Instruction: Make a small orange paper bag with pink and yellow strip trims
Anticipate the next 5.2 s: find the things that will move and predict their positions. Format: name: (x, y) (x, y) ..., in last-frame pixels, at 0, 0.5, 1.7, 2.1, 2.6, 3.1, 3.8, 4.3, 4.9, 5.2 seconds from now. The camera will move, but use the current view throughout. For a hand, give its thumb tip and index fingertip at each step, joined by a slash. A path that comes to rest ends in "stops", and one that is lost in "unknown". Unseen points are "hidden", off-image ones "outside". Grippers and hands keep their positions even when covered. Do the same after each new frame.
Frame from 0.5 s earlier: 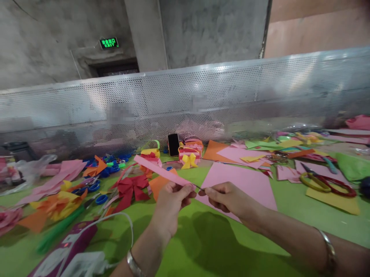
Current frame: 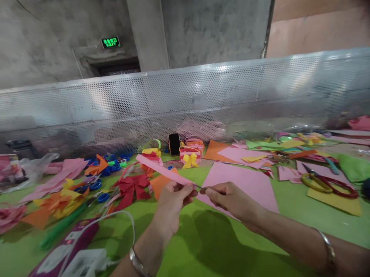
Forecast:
pink paper strip: (166, 172) (167, 173) (172, 174) (174, 174) (175, 174) (180, 176) (179, 175) (179, 175) (182, 176) (185, 177)
left hand: (193, 187)/(193, 185) (192, 187)/(192, 186) (196, 188)/(193, 186) (196, 189)/(193, 182) (199, 190)/(193, 179) (203, 193)/(197, 181) (191, 182)/(190, 179) (191, 183)/(192, 181) (195, 187)/(195, 181) (197, 188)/(197, 184)
right hand: (202, 191)/(209, 206) (203, 190)/(219, 204) (204, 192)/(214, 205) (204, 192)/(205, 205) (204, 192)/(210, 206) (202, 192)/(208, 207) (202, 191)/(215, 208) (202, 191)/(214, 208) (202, 191)/(208, 207) (202, 190)/(209, 207)

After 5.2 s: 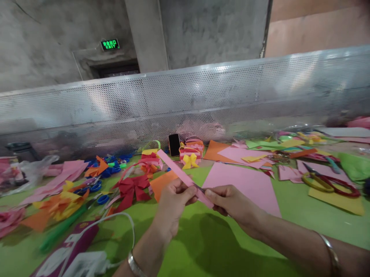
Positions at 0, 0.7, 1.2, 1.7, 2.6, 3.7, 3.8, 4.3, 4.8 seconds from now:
pink paper strip: (185, 178) (188, 179) (187, 182) (189, 183) (193, 188) (192, 189) (195, 193) (199, 197) (202, 201)
left hand: (197, 189)/(197, 185) (193, 182)/(191, 178) (197, 187)/(193, 184) (199, 188)/(193, 186) (198, 191)/(194, 187) (193, 186)/(194, 187) (194, 187)/(195, 188) (198, 191)/(199, 191) (202, 192)/(199, 193)
right hand: (202, 191)/(209, 208) (203, 190)/(212, 208) (202, 191)/(212, 209) (202, 191)/(213, 211) (201, 191)/(211, 210) (201, 193)/(209, 211) (201, 194)/(204, 210) stops

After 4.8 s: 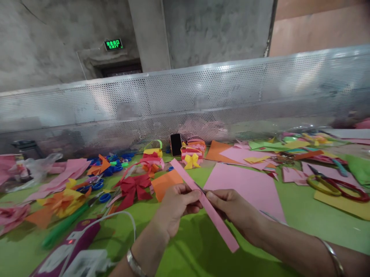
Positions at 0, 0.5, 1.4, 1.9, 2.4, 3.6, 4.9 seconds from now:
pink paper strip: (204, 202) (205, 204) (209, 211) (212, 218) (212, 219) (215, 222) (216, 223)
left hand: (204, 192)/(201, 193) (197, 184)/(194, 187) (202, 188)/(199, 191) (204, 193)/(202, 194) (205, 193)/(203, 194) (198, 188)/(198, 190) (203, 191)/(201, 193)

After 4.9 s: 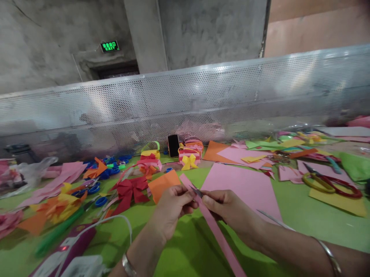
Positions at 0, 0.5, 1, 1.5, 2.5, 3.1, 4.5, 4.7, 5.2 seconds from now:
pink paper strip: (213, 225) (213, 226) (216, 225) (216, 228) (216, 226) (217, 228) (179, 177) (204, 160) (199, 157)
small dark thread snips: (200, 193) (200, 193) (200, 192) (200, 193) (201, 190) (202, 189) (213, 189) (229, 166) (229, 159)
left hand: (200, 193)/(198, 195) (201, 192)/(197, 197) (192, 187)/(192, 189) (197, 190)/(196, 192) (201, 192)/(199, 195) (206, 194)/(201, 198) (195, 185)/(191, 188) (201, 207)/(200, 201) unknown
right hand: (199, 197)/(198, 211) (199, 196)/(198, 212) (200, 195)/(204, 213) (199, 195)/(199, 211) (200, 193)/(202, 211) (202, 189)/(208, 212) (199, 199)/(214, 206) (211, 174)/(224, 180) (214, 170)/(223, 173)

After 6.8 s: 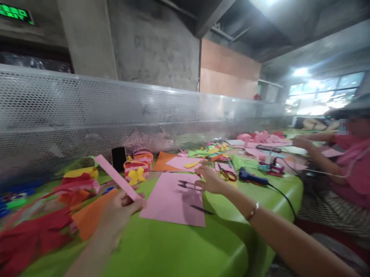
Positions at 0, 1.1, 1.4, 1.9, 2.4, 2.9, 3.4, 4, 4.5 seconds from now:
pink paper strip: (121, 181) (124, 188) (122, 182) (125, 182) (129, 179) (128, 177) (129, 176) (126, 177) (124, 176)
small dark thread snips: (189, 185) (184, 198) stops
blue hot glue gun: (252, 178) hidden hidden (169, 200) (169, 202) (170, 198) (168, 204) (168, 204) (172, 199)
left hand: (145, 199)/(140, 189) (142, 197)/(145, 197) (131, 199)/(133, 204) (132, 198)/(133, 205) (133, 198)/(136, 204) (133, 197)/(139, 199) (133, 197)/(140, 198) (132, 196)/(137, 199) (130, 194)/(135, 195)

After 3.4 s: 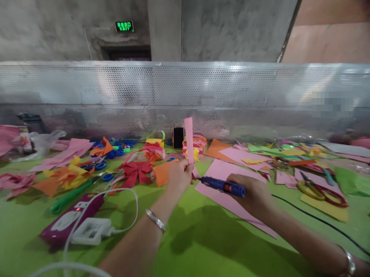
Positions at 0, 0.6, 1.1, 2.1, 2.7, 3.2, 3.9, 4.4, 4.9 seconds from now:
pink paper strip: (190, 148) (187, 147) (186, 146) (196, 178) (230, 166) (225, 167) (227, 165) (228, 156) (223, 159)
blue hot glue gun: (223, 185) (222, 185) (227, 182) hidden outside stops
orange paper bag: (163, 173) (163, 173) (163, 173) (163, 173) (185, 170) (203, 154) (199, 168) (189, 162) (187, 162)
left hand: (191, 166)/(197, 169) (190, 165)/(195, 169) (189, 163)/(193, 165) (198, 178)/(197, 181) (171, 168)/(175, 166) (193, 165)/(191, 163) (193, 162)/(195, 161) (186, 160)/(186, 158) (185, 160)/(185, 159)
right hand: (229, 186)/(230, 188) (233, 185)/(231, 187) (233, 180)/(233, 182) (207, 175)/(192, 171) (217, 158)/(223, 163) (212, 162)/(216, 158) (213, 164)/(214, 157) (217, 157)/(217, 149) (215, 159)/(219, 169)

